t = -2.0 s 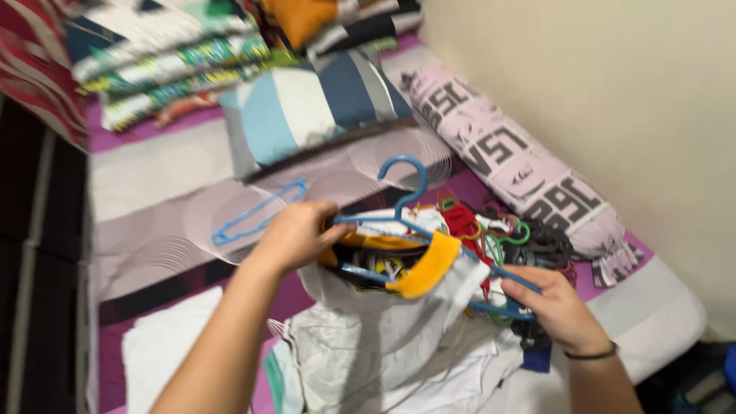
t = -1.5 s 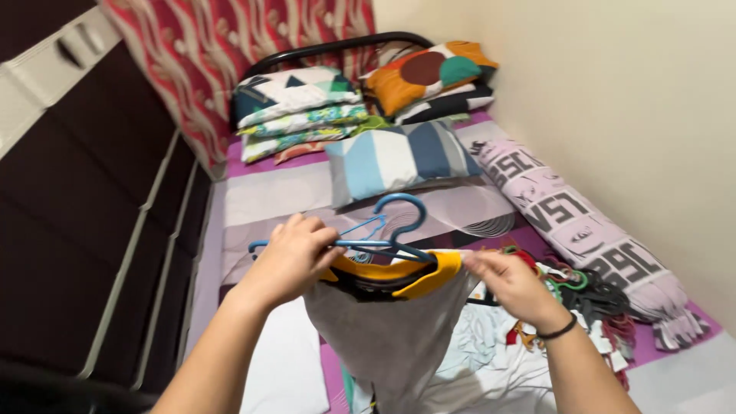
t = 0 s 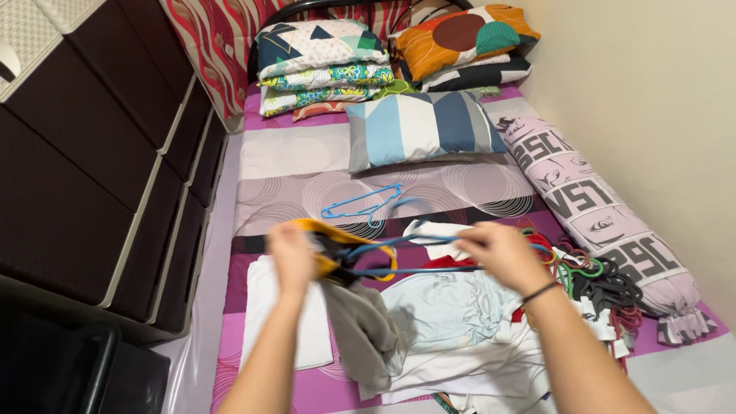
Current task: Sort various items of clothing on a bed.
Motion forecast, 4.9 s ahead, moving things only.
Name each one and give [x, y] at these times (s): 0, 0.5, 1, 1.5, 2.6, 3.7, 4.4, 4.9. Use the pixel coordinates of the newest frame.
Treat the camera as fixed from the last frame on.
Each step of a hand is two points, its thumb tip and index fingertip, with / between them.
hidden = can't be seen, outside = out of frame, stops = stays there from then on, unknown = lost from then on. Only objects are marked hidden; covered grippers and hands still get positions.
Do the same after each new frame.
black and yellow sports jersey: [351, 305] [341, 320] [358, 311] [374, 275] [418, 315] [466, 298] [403, 237] [435, 322]
dark blue plastic hanger: [431, 253] [404, 247] [366, 222] stops
left hand: [294, 229]/[291, 228] [323, 278]/[322, 273] [332, 278]/[333, 271] [317, 201]/[325, 194] [375, 283]/[385, 293] [359, 244]/[372, 237] [372, 292]/[362, 275] [446, 270]/[459, 261]
right hand: [458, 245]/[457, 240] [410, 276]/[410, 271] [359, 289]/[363, 291] [408, 260]/[400, 252] [478, 264]/[444, 263] [530, 245]/[515, 232] [456, 324]/[453, 307] [445, 288]/[435, 286]

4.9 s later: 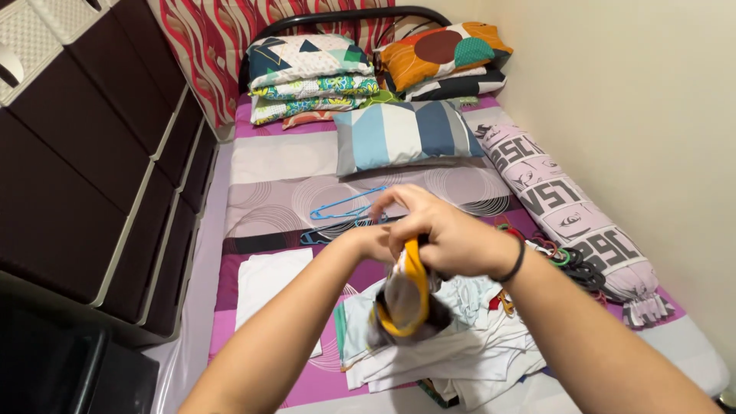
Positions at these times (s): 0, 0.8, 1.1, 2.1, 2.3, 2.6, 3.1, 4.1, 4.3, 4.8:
black and yellow sports jersey: [406, 301] [390, 252] [391, 247] [413, 231] [402, 231] [390, 219] [406, 243] [411, 219] [447, 233] [469, 219]
left hand: [419, 258]/[431, 250] [386, 150]/[413, 158] [375, 153]/[388, 159] [368, 246]/[367, 239] [337, 214]/[331, 214] [294, 169]/[303, 167] [337, 206]/[322, 213] [225, 181]/[245, 195] [263, 172]/[296, 183] [415, 303]/[416, 271]
right hand: [409, 261]/[399, 259] [425, 269]/[406, 287] [437, 233]/[420, 232] [495, 211]/[505, 199] [492, 214]/[491, 198] [481, 190]/[476, 171] [503, 193]/[499, 184] [573, 150]/[568, 148] [547, 161]/[539, 156] [508, 138]/[494, 138]

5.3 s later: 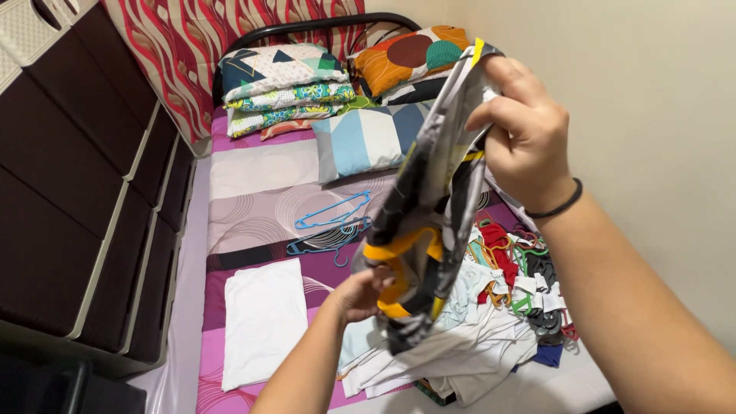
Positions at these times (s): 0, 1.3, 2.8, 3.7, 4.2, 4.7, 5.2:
black and yellow sports jersey: [428, 219] [397, 250] [402, 216] [392, 161] [401, 146] [399, 165] [395, 170]
left hand: [384, 275]/[388, 279] [273, 215]/[285, 213] [224, 152]/[216, 136] [207, 82]/[202, 73] [206, 88]/[213, 87] [186, 94]/[176, 81] [194, 118]/[209, 103]
right hand: [500, 120]/[476, 119] [559, 231]/[567, 197] [582, 187]/[571, 175] [549, 118]/[537, 116] [610, 98]/[582, 94] [617, 100]/[599, 96] [601, 123]/[589, 113]

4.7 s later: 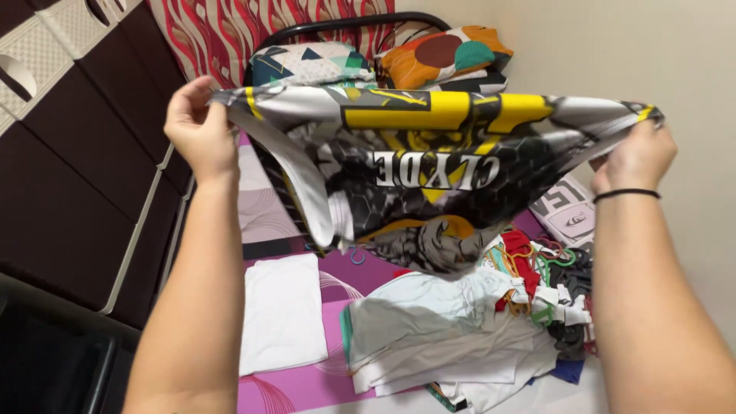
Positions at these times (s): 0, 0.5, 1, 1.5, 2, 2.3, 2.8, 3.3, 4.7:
black and yellow sports jersey: [420, 167] [416, 171] [417, 198] [411, 245] [409, 258] [408, 256] [402, 230] [412, 223] [422, 205]
left hand: [219, 92]/[210, 79] [224, 114]/[239, 101] [248, 138]/[253, 122] [266, 198]/[277, 179] [274, 215]/[284, 205] [279, 213]/[288, 200] [265, 185]/[261, 173] [255, 170]/[254, 161] [233, 143]/[225, 122]
right hand: [651, 108]/[631, 103] [632, 131]/[620, 120] [600, 179]/[601, 164] [555, 224]/[542, 221] [551, 239]/[535, 228] [553, 227]/[537, 210] [564, 198]/[559, 187] [577, 181]/[578, 169] [633, 149]/[648, 132]

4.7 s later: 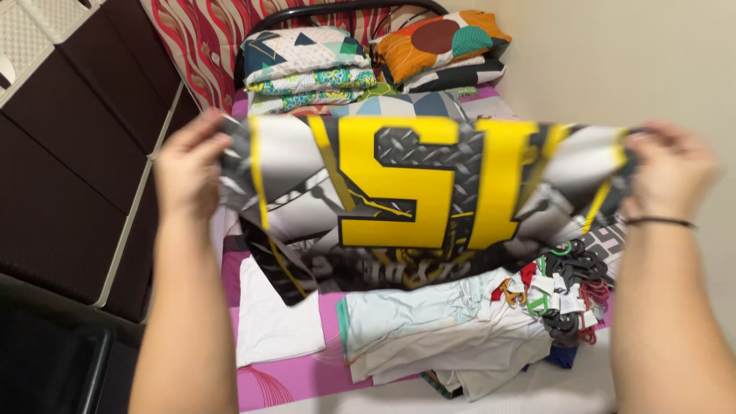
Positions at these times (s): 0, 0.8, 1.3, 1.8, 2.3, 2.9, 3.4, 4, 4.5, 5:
black and yellow sports jersey: [420, 201] [393, 275] [391, 279] [371, 246] [358, 272] [339, 267] [328, 240] [343, 284] [337, 266] [336, 275]
left hand: [223, 139]/[215, 116] [414, 212]/[405, 200] [390, 205]/[395, 202] [294, 188]/[299, 186] [291, 260]/[291, 254] [282, 243]/[282, 241] [288, 266]/[291, 258] [316, 322]/[312, 320] [311, 256]/[308, 251] [321, 257]/[314, 254]
right hand: [635, 142]/[652, 124] [428, 209]/[411, 187] [433, 266]/[418, 248] [442, 238]/[446, 235] [415, 264]/[419, 257] [379, 234]/[378, 230] [363, 254]/[362, 247] [369, 317]/[369, 316] [338, 268]/[338, 265] [347, 258]/[346, 268]

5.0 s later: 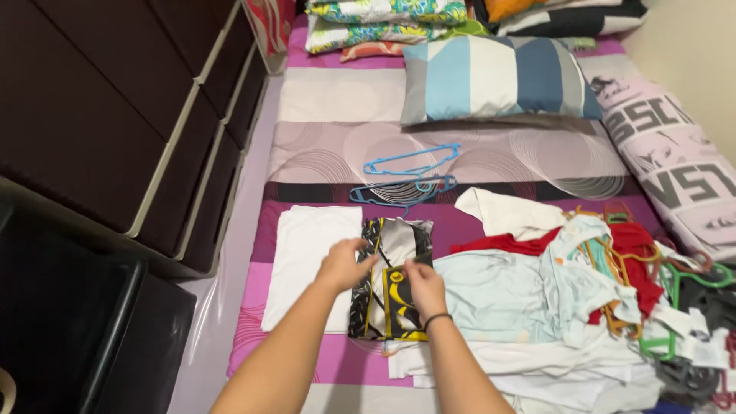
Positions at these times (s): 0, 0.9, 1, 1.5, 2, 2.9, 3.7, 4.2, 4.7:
black and yellow sports jersey: [391, 278] [426, 268] stops
dark blue plastic hanger: [404, 192] [424, 185] [426, 181] [434, 170] [388, 168] [425, 155] [460, 155] stops
light blue plastic hanger: [413, 162] [413, 162] [413, 162] [431, 157] [386, 156] [424, 150] [452, 158] stops
pale blue shirt on a yellow hanger: [523, 287] [523, 287] [523, 287] [523, 287] [523, 287] [523, 287] [523, 287] [507, 288] [525, 302]
left hand: [378, 259]/[368, 250] [374, 194]/[373, 182] [377, 197]/[378, 177] [390, 177]/[393, 156] [353, 185]/[351, 177] [395, 168]/[389, 157] [449, 318]/[458, 296] [505, 397]/[494, 353] [513, 360]/[501, 343]
right hand: [409, 261]/[404, 272] [396, 230]/[381, 237] [390, 222]/[377, 227] [396, 217]/[382, 221] [385, 222]/[369, 228] [394, 225]/[380, 229] [531, 321]/[525, 323] [643, 335]/[646, 329] [691, 381]/[666, 374]

